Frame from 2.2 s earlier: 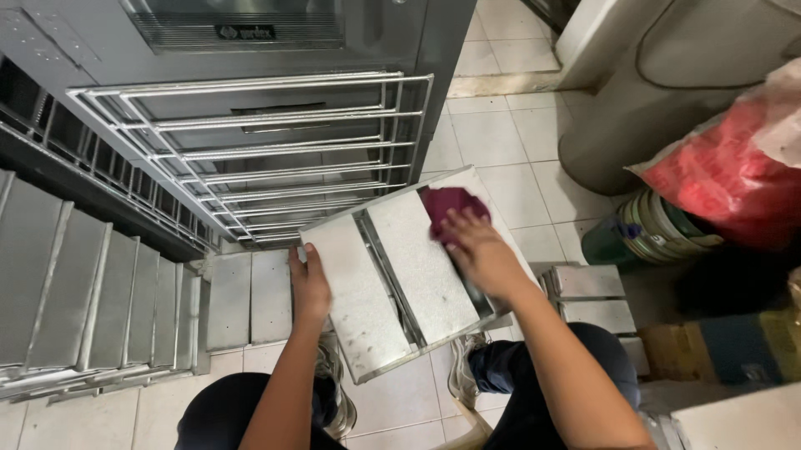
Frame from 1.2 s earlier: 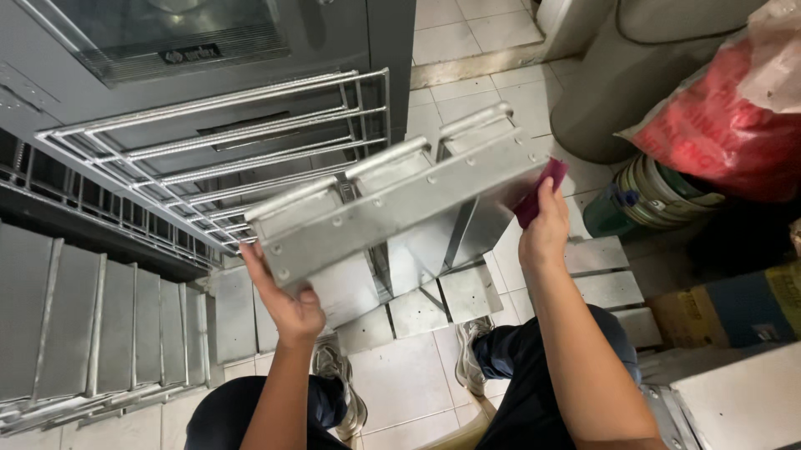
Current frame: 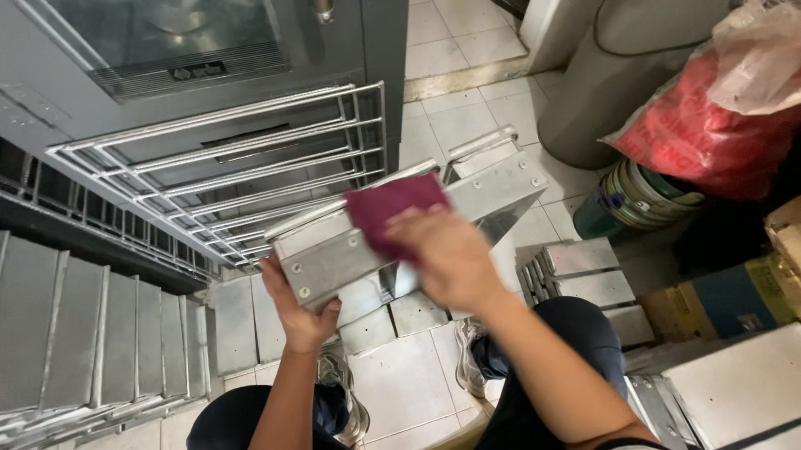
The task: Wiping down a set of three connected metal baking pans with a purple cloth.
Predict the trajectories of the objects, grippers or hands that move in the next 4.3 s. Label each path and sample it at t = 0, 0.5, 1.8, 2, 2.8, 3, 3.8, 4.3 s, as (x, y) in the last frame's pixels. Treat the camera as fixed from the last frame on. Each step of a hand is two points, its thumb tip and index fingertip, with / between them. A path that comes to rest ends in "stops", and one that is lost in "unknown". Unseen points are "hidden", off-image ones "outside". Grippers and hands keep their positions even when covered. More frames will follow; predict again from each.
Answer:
purple cloth: (394, 212) (365, 238) (455, 167) (457, 174) (464, 212) (524, 185) (523, 178) (458, 184)
left hand: (346, 302)/(260, 257) (346, 301)/(264, 259) (344, 295)/(263, 261) (348, 295)/(266, 257) (323, 294)/(264, 249) (326, 295)/(267, 249) stops
right hand: (415, 262)/(386, 243) (365, 288)/(345, 264) (479, 195)/(473, 165) (457, 211)/(451, 178) (444, 243)/(448, 230) (494, 214)/(509, 192) (499, 206)/(518, 172) (444, 230)/(428, 188)

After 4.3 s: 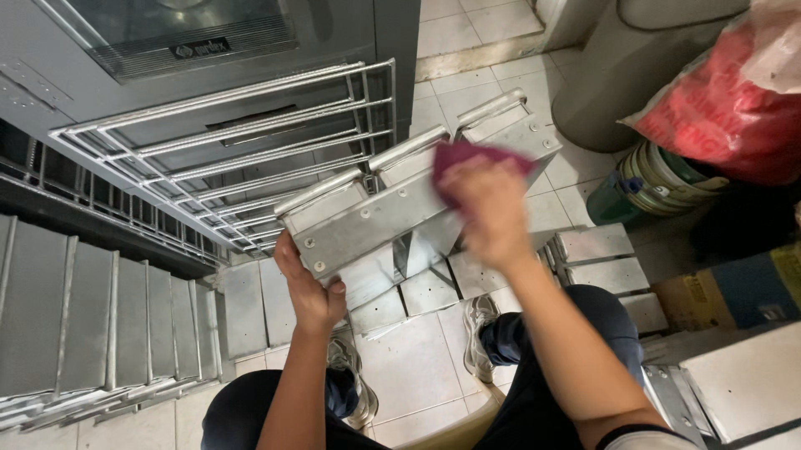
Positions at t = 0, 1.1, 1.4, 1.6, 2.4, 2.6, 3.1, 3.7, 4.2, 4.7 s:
set of three connected metal baking pans: (419, 207) (426, 212) (433, 215) (429, 213) (426, 207) (420, 211) (424, 211) (422, 209) (391, 215) (405, 225)
purple cloth: (476, 169) (438, 193) (390, 235) (471, 177) (375, 235) (490, 155) (414, 205) (575, 154) (541, 161) (566, 147)
left hand: (340, 288)/(280, 242) (357, 293)/(293, 249) (363, 304)/(290, 259) (360, 294)/(287, 252) (357, 298)/(287, 247) (353, 290)/(281, 251) (351, 296)/(278, 254) (353, 292)/(279, 246) (276, 252)/(287, 235) (303, 278)/(281, 229)
right hand: (461, 217)/(444, 173) (419, 226)/(407, 208) (387, 270)/(363, 260) (466, 210)/(465, 196) (383, 267)/(359, 243) (511, 170)/(504, 151) (417, 256)/(390, 228) (586, 143)/(577, 140) (543, 167)/(525, 156) (559, 179)/(551, 156)

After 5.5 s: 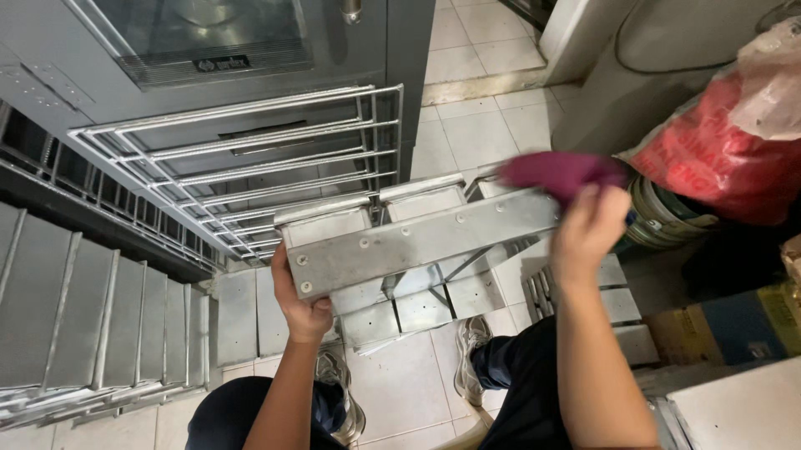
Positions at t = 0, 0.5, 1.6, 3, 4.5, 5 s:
set of three connected metal baking pans: (423, 247) (432, 271) (424, 251) (413, 252) (414, 253) (407, 255)
purple cloth: (563, 174) (587, 192) (537, 213) (440, 209) (363, 274) (320, 228)
left hand: (329, 310)/(288, 241) (291, 293)/(278, 265) (340, 328)/(358, 293) (313, 254)/(303, 246) (314, 255)/(314, 248) (297, 266)/(295, 250)
right hand: (591, 192)/(588, 197) (581, 191)/(560, 180) (514, 223)/(500, 210) (421, 246)/(435, 213) (366, 317)/(348, 292) (315, 265)/(304, 237)

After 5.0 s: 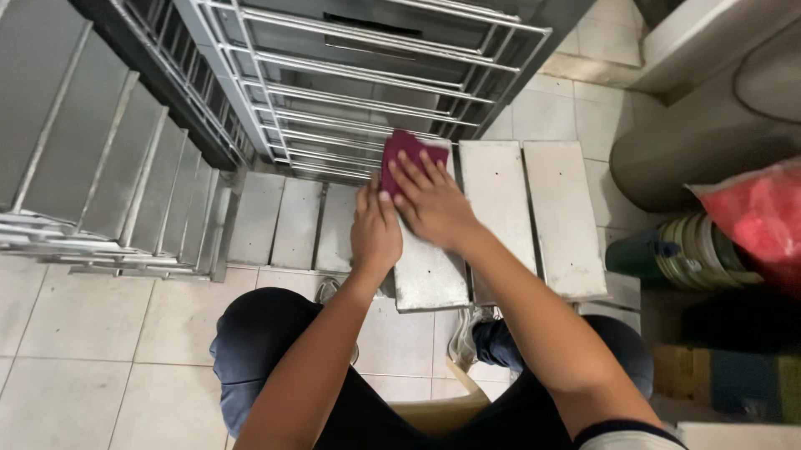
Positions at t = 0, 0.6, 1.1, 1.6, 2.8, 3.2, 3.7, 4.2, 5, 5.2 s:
purple cloth: (411, 162) (477, 268) (504, 238) (551, 235) (515, 248) (493, 160) (576, 224) (552, 167) (567, 257) (567, 215)
left hand: (382, 194)/(376, 176) (412, 193)/(389, 177) (421, 196)/(389, 177) (422, 195)/(392, 178) (422, 194)/(391, 177) (428, 201)/(392, 177) (422, 198)/(394, 176) (415, 195)/(393, 173) stops
right hand: (394, 199)/(388, 166) (478, 278)/(482, 262) (505, 241)/(516, 215) (584, 246)/(579, 237) (507, 266)/(512, 229) (471, 177)/(491, 137) (559, 239)/(573, 212) (542, 171)/(553, 148) (546, 265)/(567, 234) (549, 218)/(571, 195)

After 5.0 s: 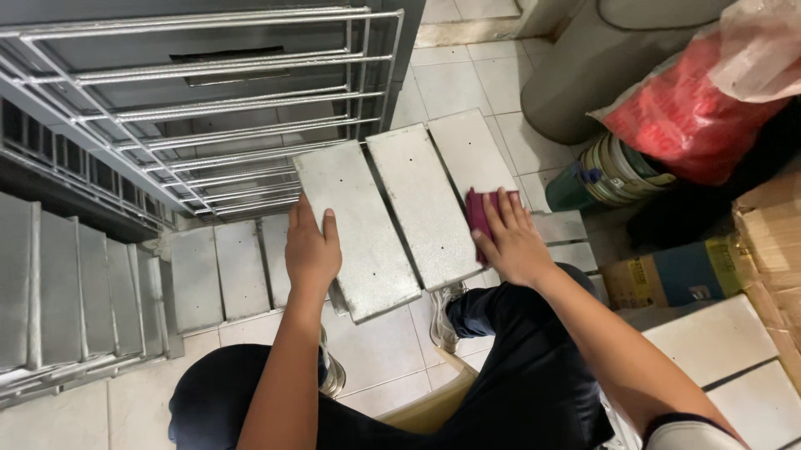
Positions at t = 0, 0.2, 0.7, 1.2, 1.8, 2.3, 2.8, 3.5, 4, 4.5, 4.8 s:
set of three connected metal baking pans: (423, 207) (426, 206) (425, 205) (423, 205) (421, 209) (423, 206) (427, 208) (428, 207) (409, 221) (625, 189) (721, 274)
purple cloth: (491, 219) (478, 180) (430, 126) (355, 237) (334, 148) (357, 245) (467, 137) (512, 188) (501, 199) (706, 247) outside
left hand: (327, 214)/(302, 200) (326, 212)/(302, 197) (326, 211)/(300, 197) (323, 209)/(299, 196) (309, 210)/(298, 195) (300, 210)/(299, 198) (314, 205)/(306, 200) (329, 209)/(308, 205) (329, 239)/(314, 239) unknown
right hand: (474, 233)/(484, 197) (462, 189)/(476, 160) (415, 143)/(424, 114) (353, 272)/(339, 227) (319, 174)/(322, 140) (358, 281)/(345, 240) (449, 142)/(466, 120) (510, 184)/(516, 171) (507, 194)/(490, 185) (725, 252)/(689, 218) outside

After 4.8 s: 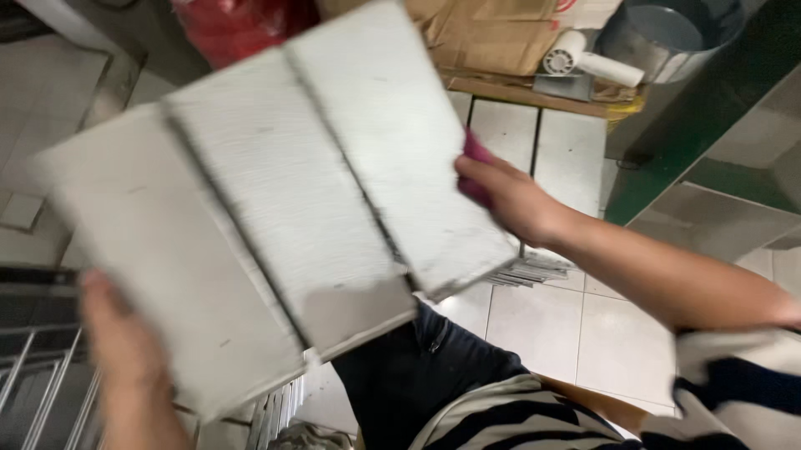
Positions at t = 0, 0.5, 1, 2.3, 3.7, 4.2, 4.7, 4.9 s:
set of three connected metal baking pans: (285, 200) (506, 174) (511, 163) (151, 168) (337, 187) (341, 179) stops
purple cloth: (473, 169) (633, 225) (632, 216) (321, 188) (146, 236) (136, 244) (129, 253) (135, 248)
left hand: (112, 292)/(102, 276) (385, 116)/(378, 128) (403, 104)/(394, 122) (19, 281)/(0, 258) (337, 243)/(336, 230) (345, 220)/(345, 225) (346, 217)/(351, 225) (342, 211)/(346, 221)
right hand: (446, 151)/(452, 143) (626, 205)/(620, 209) (621, 194)/(616, 201) (303, 184)/(296, 188) (143, 238)/(139, 231) (129, 246)/(125, 237) (138, 268)/(135, 276) (144, 254)/(144, 262)

